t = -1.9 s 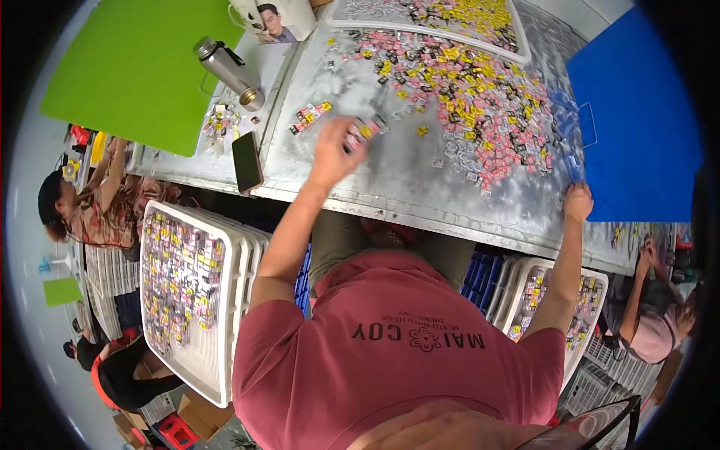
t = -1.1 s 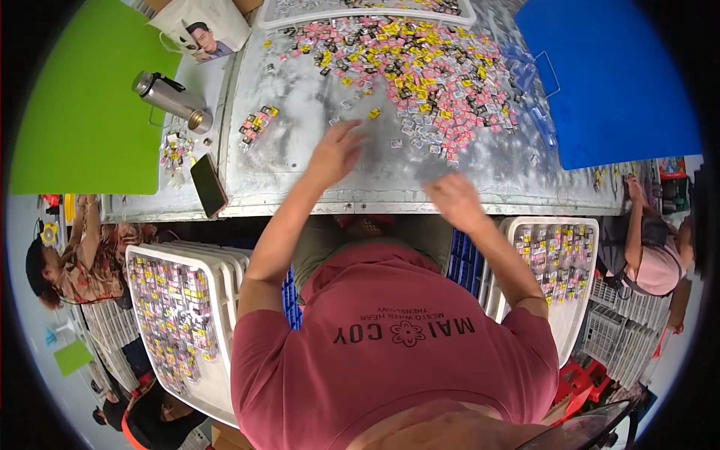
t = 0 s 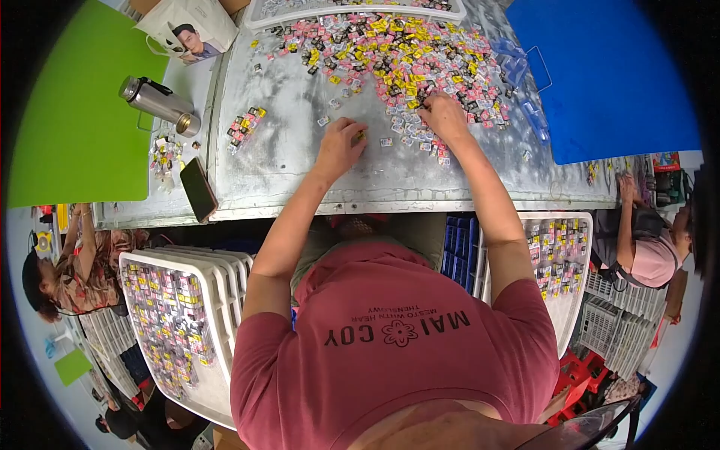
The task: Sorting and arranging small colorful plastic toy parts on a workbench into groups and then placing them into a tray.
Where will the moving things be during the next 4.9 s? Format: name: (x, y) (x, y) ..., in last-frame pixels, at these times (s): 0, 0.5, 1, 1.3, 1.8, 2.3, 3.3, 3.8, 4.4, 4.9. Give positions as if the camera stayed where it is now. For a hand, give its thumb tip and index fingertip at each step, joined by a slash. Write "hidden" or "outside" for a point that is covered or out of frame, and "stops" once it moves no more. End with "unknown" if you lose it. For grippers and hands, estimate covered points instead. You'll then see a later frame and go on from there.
left hand: (362, 140)/(363, 125) (364, 150)/(364, 132) (379, 151)/(384, 139) (374, 153)/(377, 141) (375, 154)/(376, 146) (384, 154)/(389, 145) (375, 151)/(375, 138) (371, 151)/(370, 138) (386, 189)/(386, 173) (387, 192)/(386, 171)
right hand: (420, 111)/(427, 106) (404, 114)/(406, 110) (391, 134)/(397, 134) (399, 134)/(403, 131) (395, 146)/(396, 140) (415, 108)/(415, 104) (419, 94)/(416, 87) (392, 94)/(395, 87) (400, 183)/(396, 175) (416, 167)/(414, 151)

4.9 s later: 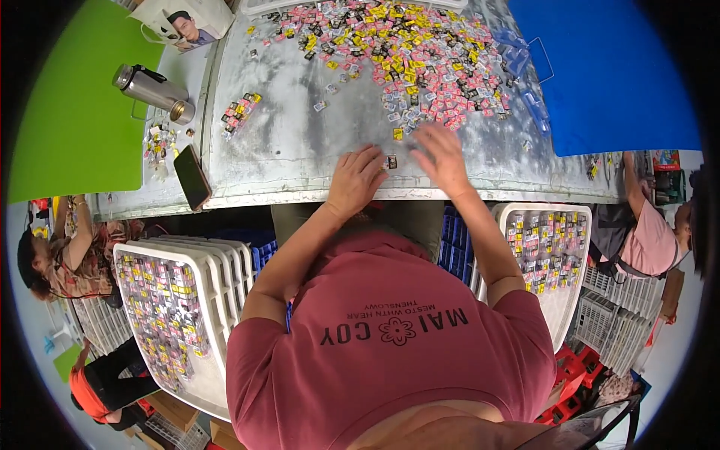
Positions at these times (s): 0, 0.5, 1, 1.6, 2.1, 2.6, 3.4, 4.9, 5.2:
left hand: (384, 179)/(383, 157) (394, 203)/(398, 162) (348, 149)/(342, 123) (355, 145)/(359, 122) (353, 146)/(360, 126) (360, 148)/(359, 136) (366, 143)/(363, 127) (362, 144)/(362, 126) (357, 141)/(358, 127)
right hand: (413, 154)/(412, 137) (380, 129)/(372, 103) (377, 115)/(365, 99) (381, 126)/(378, 117) (382, 136)/(376, 127) (394, 135)/(392, 129) (386, 136)/(378, 123) (412, 104)/(413, 96) (403, 92)/(402, 77)

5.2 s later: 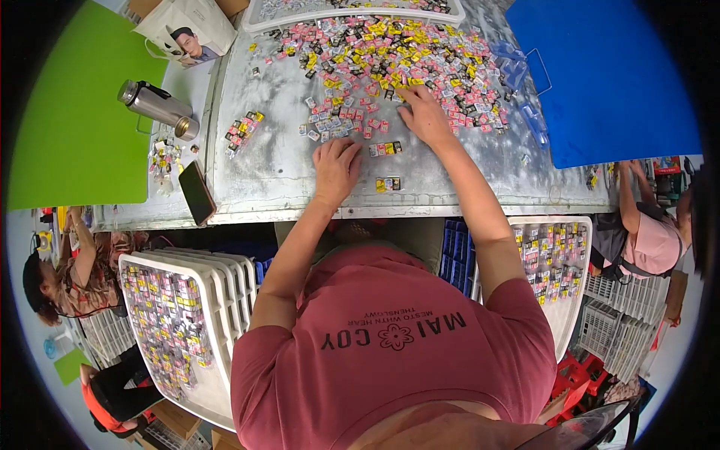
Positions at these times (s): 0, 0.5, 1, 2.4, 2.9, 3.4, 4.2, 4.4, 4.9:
right hand: (403, 109)/(401, 95) (411, 123)/(413, 110) (414, 131)/(413, 126) (412, 152)/(406, 143) (441, 123)/(442, 114) (445, 124)/(446, 118) (463, 107)/(463, 102) (444, 131)/(442, 120) (416, 156)/(412, 136)

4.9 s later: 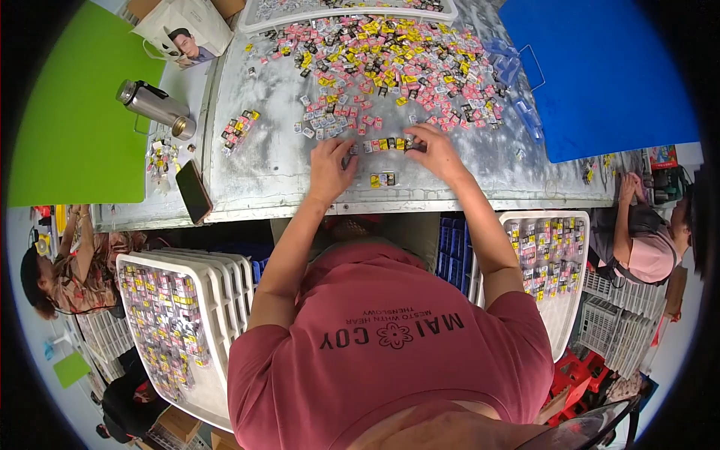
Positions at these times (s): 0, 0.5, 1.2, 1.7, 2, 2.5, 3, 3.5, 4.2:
clear pack of yellow, grey and black toy parts: (382, 180) (382, 180) (382, 180) (382, 181) (382, 180) (386, 182) (390, 185) (391, 186) (242, 125)
row of colorful toy parts: (386, 145) (383, 144) (387, 167) (384, 189) (381, 187) (389, 187) hidden hidden hidden
left hand: (353, 158)/(352, 141) (360, 156)/(361, 136) (367, 179)/(371, 163) (363, 198)/(364, 185) (363, 194)/(361, 184) (377, 220)/(379, 189) (375, 206)/(381, 171) (381, 199)/(387, 170) (245, 132)/(227, 116)
right hand: (411, 152)/(406, 133) (407, 153)/(401, 131) (406, 171)/(400, 157) (401, 195)/(397, 183) (401, 193)/(401, 183) (404, 204)/(403, 190) (467, 157)/(472, 143) (530, 134)/(534, 134) (530, 135)/(534, 134)

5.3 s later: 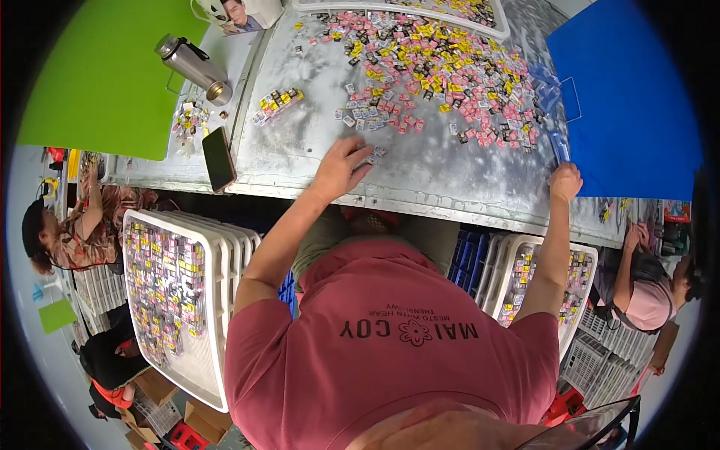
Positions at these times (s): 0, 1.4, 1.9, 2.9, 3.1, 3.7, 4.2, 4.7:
clear pack of pink and yellow toy parts: (559, 151) hidden hidden hidden hidden (421, 184) (417, 184) (413, 182)
left hand: (366, 166)/(369, 146) (407, 187)/(415, 163) (414, 140)/(425, 122) (425, 140)/(432, 127) (427, 142)/(434, 128) (415, 189)/(417, 177) (409, 191)/(413, 179) (376, 153)/(380, 139)
right hand: (562, 165)/(563, 167) (432, 124)/(437, 100) (450, 133)/(446, 109) (446, 144)/(444, 129) (445, 143)/(442, 128) (432, 186)/(429, 178) (425, 196)/(425, 189) (409, 140)/(409, 128)

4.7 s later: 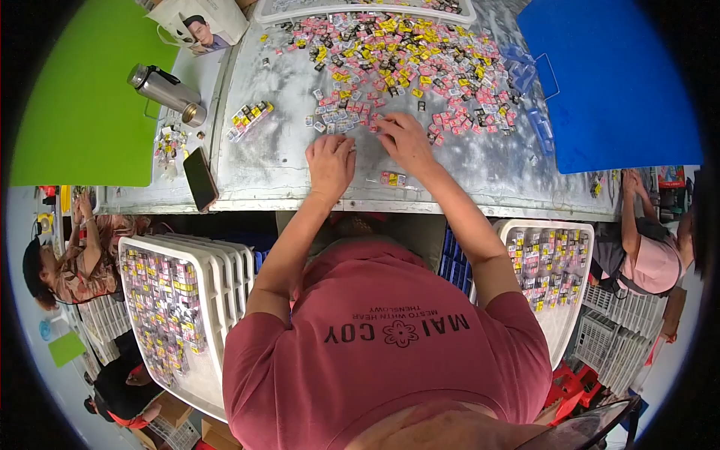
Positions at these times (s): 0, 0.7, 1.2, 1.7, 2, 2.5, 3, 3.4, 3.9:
left hand: (351, 154)/(353, 141) (378, 156)/(382, 140) (382, 149)/(385, 139) (382, 145)/(384, 134) (383, 146)/(385, 134) (383, 145)/(386, 131) (379, 147)/(384, 130) (384, 147)/(383, 129) (386, 145)/(387, 129)
right hand: (383, 138)/(381, 125) (407, 119)/(404, 102) (401, 140)/(399, 122) (400, 121)/(395, 104) (407, 110)/(397, 97) (417, 152)/(409, 136) (439, 144)/(436, 134) (439, 145)/(437, 134) (423, 147)/(416, 129)

